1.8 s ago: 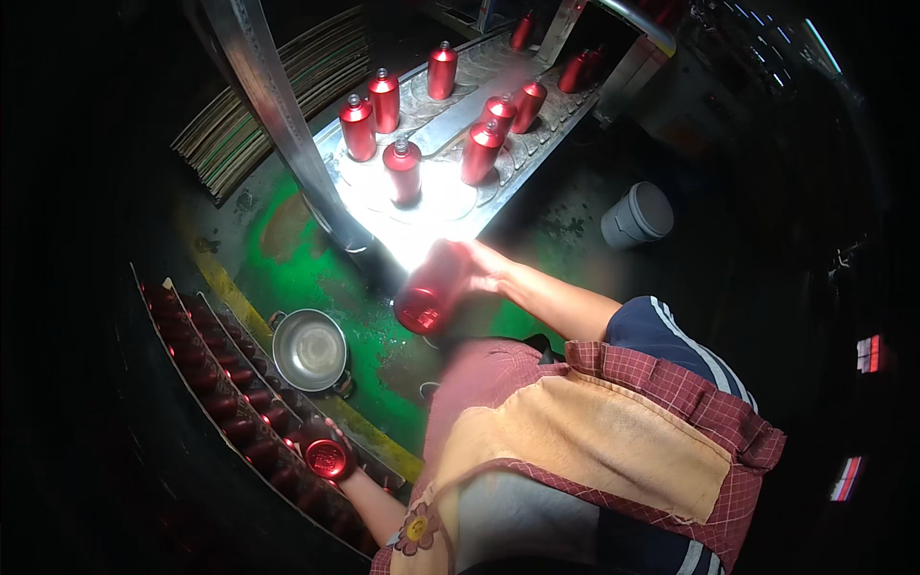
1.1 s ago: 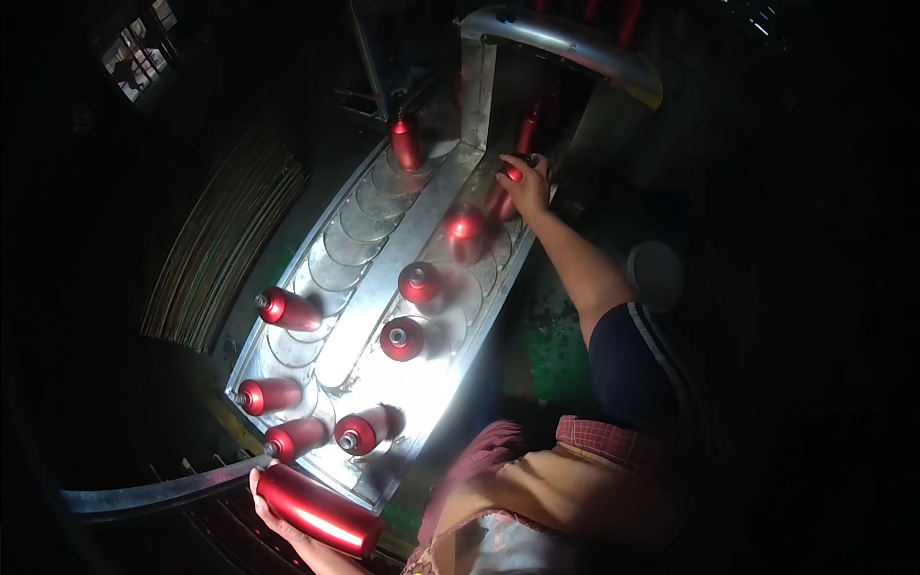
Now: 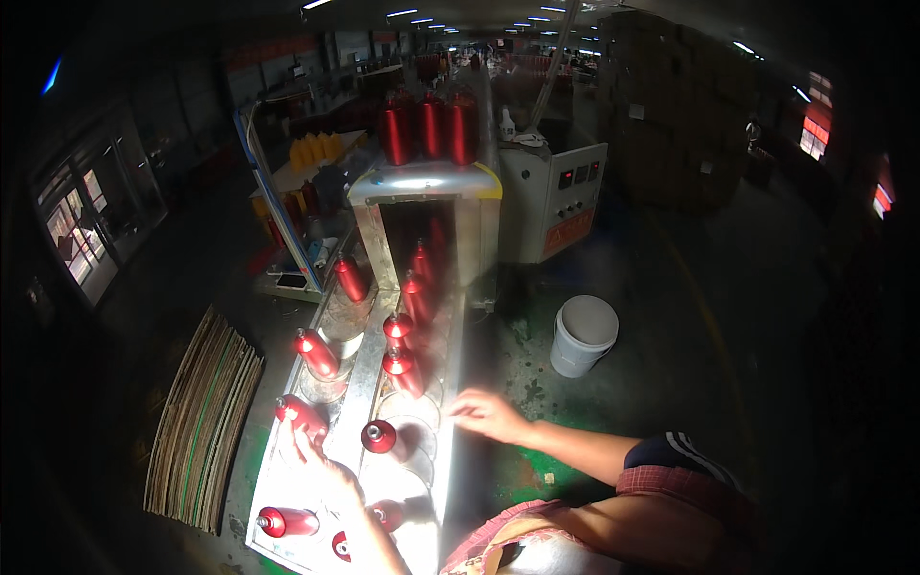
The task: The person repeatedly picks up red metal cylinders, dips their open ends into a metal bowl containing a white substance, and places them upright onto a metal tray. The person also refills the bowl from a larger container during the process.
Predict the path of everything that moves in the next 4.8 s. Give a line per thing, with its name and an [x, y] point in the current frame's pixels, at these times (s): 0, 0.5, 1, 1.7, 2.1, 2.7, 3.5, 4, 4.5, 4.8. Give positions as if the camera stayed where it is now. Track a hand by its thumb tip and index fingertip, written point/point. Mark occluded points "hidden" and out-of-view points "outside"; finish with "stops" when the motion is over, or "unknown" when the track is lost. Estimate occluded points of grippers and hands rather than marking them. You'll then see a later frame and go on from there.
right hand: [454, 422]/[448, 415] outside unknown

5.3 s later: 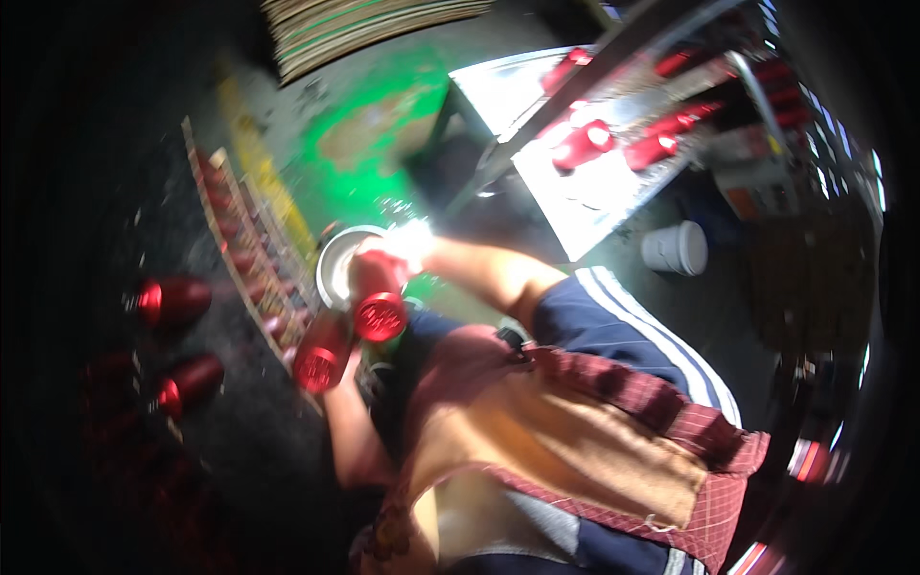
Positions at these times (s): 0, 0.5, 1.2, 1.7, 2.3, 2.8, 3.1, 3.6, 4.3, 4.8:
red metal bottle: [378, 295] [383, 272] [200, 325] [202, 339] [202, 339] [202, 339] [202, 339] [202, 339] [202, 339] [230, 347]
red metal bottle: [322, 352] [345, 381] [194, 439] [200, 442] [200, 442] [200, 442] [200, 442] [200, 442] [200, 442] [217, 456]
red metal bottle: hidden hidden hidden [311, 551] [360, 513] [340, 374] [339, 363] [252, 456] [264, 450] [264, 450]
red metal bottle: outside outside outside outside [299, 522] [378, 317] [375, 307] [241, 440] [243, 405] [243, 405]
left hand: [350, 326]/[333, 311] [301, 370]/[311, 348] [212, 439]/[191, 443] [306, 573]/outside outside/[310, 573] [338, 362]/[336, 348] [319, 353]/[328, 342] [248, 484]/[230, 484] [199, 470]/[181, 467] [225, 469]/[213, 468]
right hand: [359, 253]/[352, 263] [352, 227]/[340, 230] [211, 342]/[182, 350] [296, 553]/outside [289, 486]/[265, 486] [351, 286]/[340, 289] [350, 280]/[339, 279] [263, 438]/[240, 451] [205, 407]/[178, 374] [239, 369]/[221, 359]

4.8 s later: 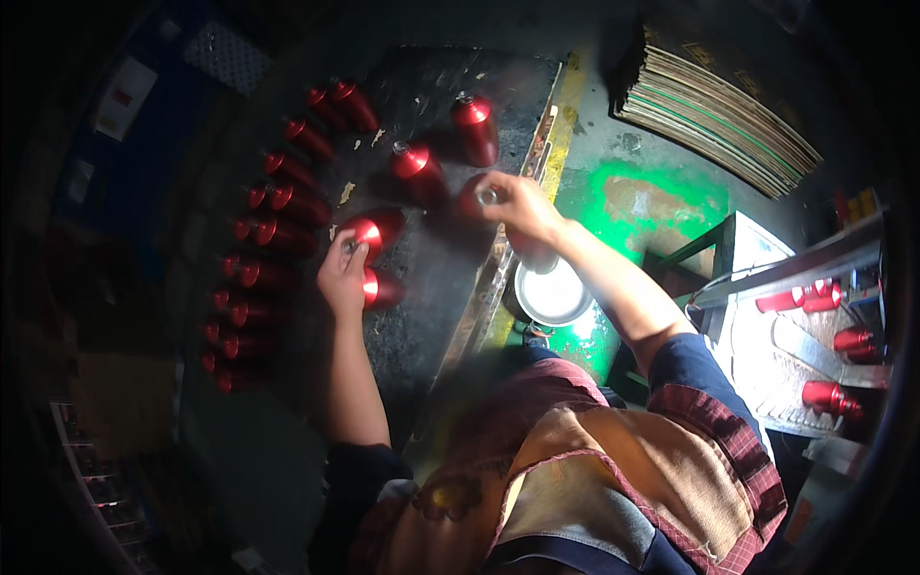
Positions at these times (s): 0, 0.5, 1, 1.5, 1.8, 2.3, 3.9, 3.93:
red metal bottle: [486, 198] [612, 403] [784, 402] [816, 372] [816, 372] [816, 372] hidden hidden
red metal bottle: [374, 233] [507, 387] [775, 399] [825, 375] [825, 375] [832, 377] hidden hidden
red metal bottle: [377, 289] [445, 393] [687, 390] [749, 365] [774, 352] [774, 352] hidden hidden
red metal bottle: [529, 244] [711, 381] [773, 441] [834, 383] [834, 383] [834, 383] hidden hidden
left hand: [364, 246]/[356, 235] [479, 389]/[483, 373] [766, 406]/[774, 390] [828, 368]/[829, 352] [841, 347]/[844, 331] [829, 282]/[826, 266] [238, 387]/[212, 381] [236, 378]/[211, 371]
right hand: [487, 211]/[483, 192] [627, 431]/[628, 412] [807, 423]/[811, 415] [849, 378]/[850, 370] [864, 369]/[868, 366] [829, 375]/[836, 367] [267, 295]/[238, 278] [257, 289]/[231, 273]

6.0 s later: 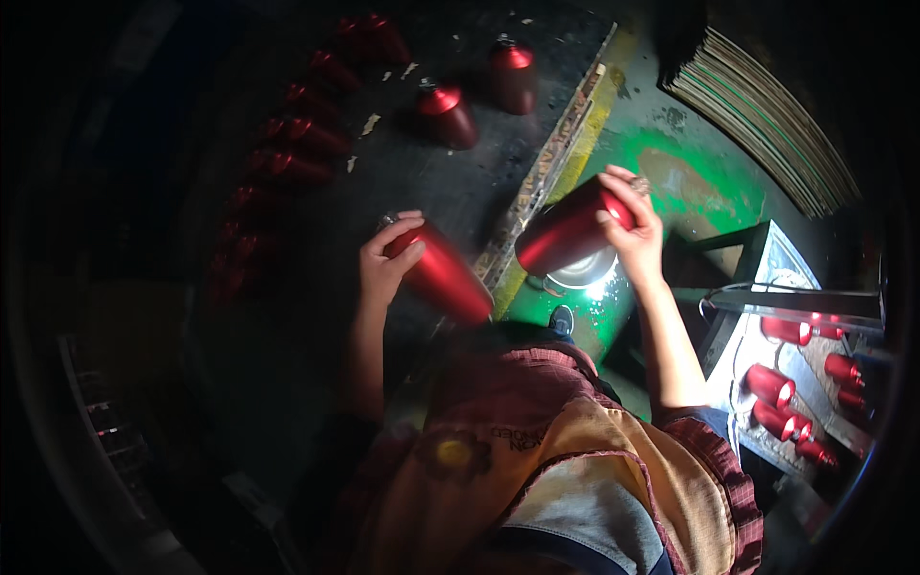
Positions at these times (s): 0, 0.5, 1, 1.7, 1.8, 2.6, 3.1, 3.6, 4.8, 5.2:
red metal bottle: [438, 273] [390, 203] stops
red metal bottle: [572, 230] [461, 170] stops
red metal bottle: [246, 278] [246, 278] [248, 275] [430, 339] [466, 310] [470, 321] [334, 290] stops
red metal bottle: [253, 246] [253, 246] [254, 240] [559, 288] [568, 271] [606, 281] [411, 260] [404, 264] stops
red metal bottle: hidden [221, 265] [221, 265] [221, 265] [221, 265] [221, 265] [221, 265] [221, 265] [493, 319] [543, 218]
red metal bottle: hidden [233, 232] [233, 232] [233, 232] [233, 232] [233, 232] [233, 232] [233, 232] [617, 248] [631, 215]
left hand: [434, 238]/[436, 217] [345, 235]/[327, 219] [262, 267]/[245, 260] [401, 282]/[428, 262] [470, 257]/[494, 248] [451, 264]/[475, 259] [350, 287]/[333, 273] [230, 288]/[212, 280] [514, 284]/[508, 269] [551, 209]/[568, 212]
right hand: [610, 216]/[612, 184] [448, 176]/[425, 146] [265, 262]/[243, 253] [603, 251]/[588, 231] [621, 239]/[604, 230] [650, 237]/[633, 213] [410, 291]/[381, 279] [249, 253]/[223, 244] [636, 255]/[644, 198] [646, 211]/[628, 201]

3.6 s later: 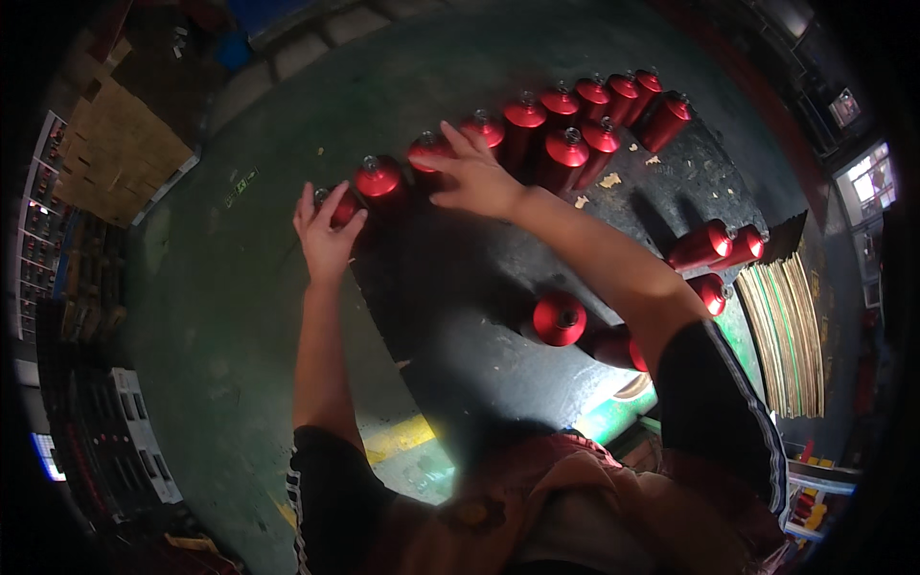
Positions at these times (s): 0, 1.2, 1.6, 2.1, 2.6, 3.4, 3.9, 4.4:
red metal bottle: [378, 183] [628, 405] [653, 334] [523, 438] [438, 340] [419, 366] stops
red metal bottle: [428, 155] [733, 394] [722, 370] [705, 415] [553, 383] [568, 383] stops
red metal bottle: [338, 206] [338, 206] [338, 206] [338, 206] [338, 206] [374, 178] [474, 293] [634, 284]
red metal bottle: [563, 158] [563, 158] [563, 158] [563, 158] [563, 158] [544, 148] [729, 273] [716, 333]
left hand: [360, 215]/[343, 187] [673, 391]/[676, 379] [676, 337]/[682, 345] [591, 395]/[599, 383] [478, 359]/[483, 341] [396, 178]/[391, 159] [438, 260]/[444, 208] [645, 297]/[657, 303]
right hand: [443, 202]/[417, 162] [742, 403]/[759, 372] [732, 373]/[725, 360] [724, 398]/[724, 377] [543, 419]/[533, 400] [535, 170]/[527, 143] [782, 298]/[791, 266] [738, 353]/[725, 334]

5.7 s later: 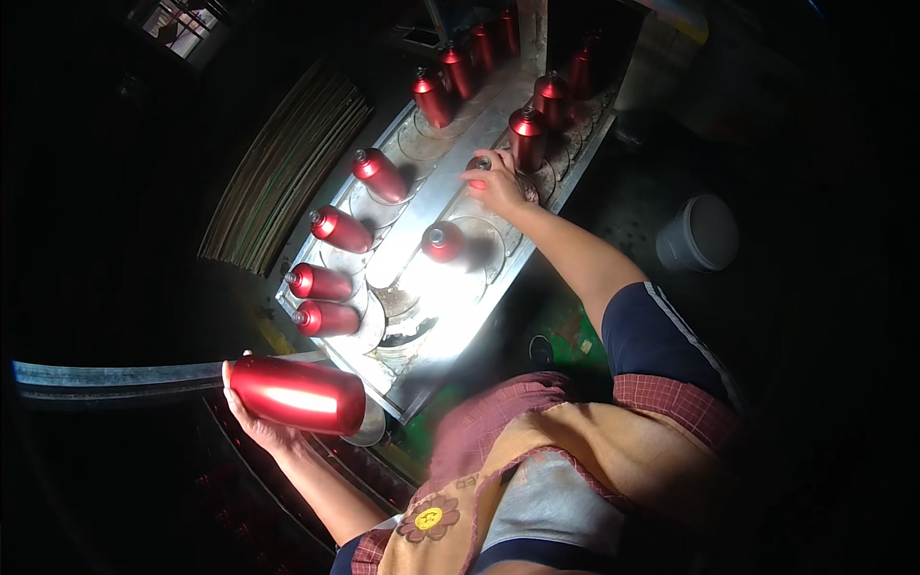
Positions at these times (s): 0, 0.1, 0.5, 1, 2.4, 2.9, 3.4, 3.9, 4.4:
red metal bottle: outside outside outside outside outside outside outside [410, 464] [350, 154]
red metal bottle: hidden hidden hidden hidden [318, 555] outside [402, 553] [576, 360] [570, 88]
red metal bottle: outside outside outside outside outside outside [414, 560] [433, 504] [349, 248]
red metal bottle: outside outside outside outside outside [386, 571] [502, 498] [623, 371] [617, 106]
red metal bottle: [295, 395] [307, 307] [388, 147] [395, 142] hidden hidden hidden hidden hidden
red metal bottle: [484, 175] [489, 166] [523, 136] [523, 136] hidden hidden hidden hidden hidden
left hand: [226, 392]/[228, 358] [238, 308]/[228, 281] [391, 134]/[383, 122] [386, 130]/[375, 115] outside outside outside [403, 510]/[397, 509] [334, 126]/[319, 116]
right hand: [470, 188]/[462, 175] [478, 182]/[469, 167] [597, 182]/[597, 161] [612, 213]/[611, 195] outside outside outside [595, 382]/[583, 369] [609, 79]/[604, 62]

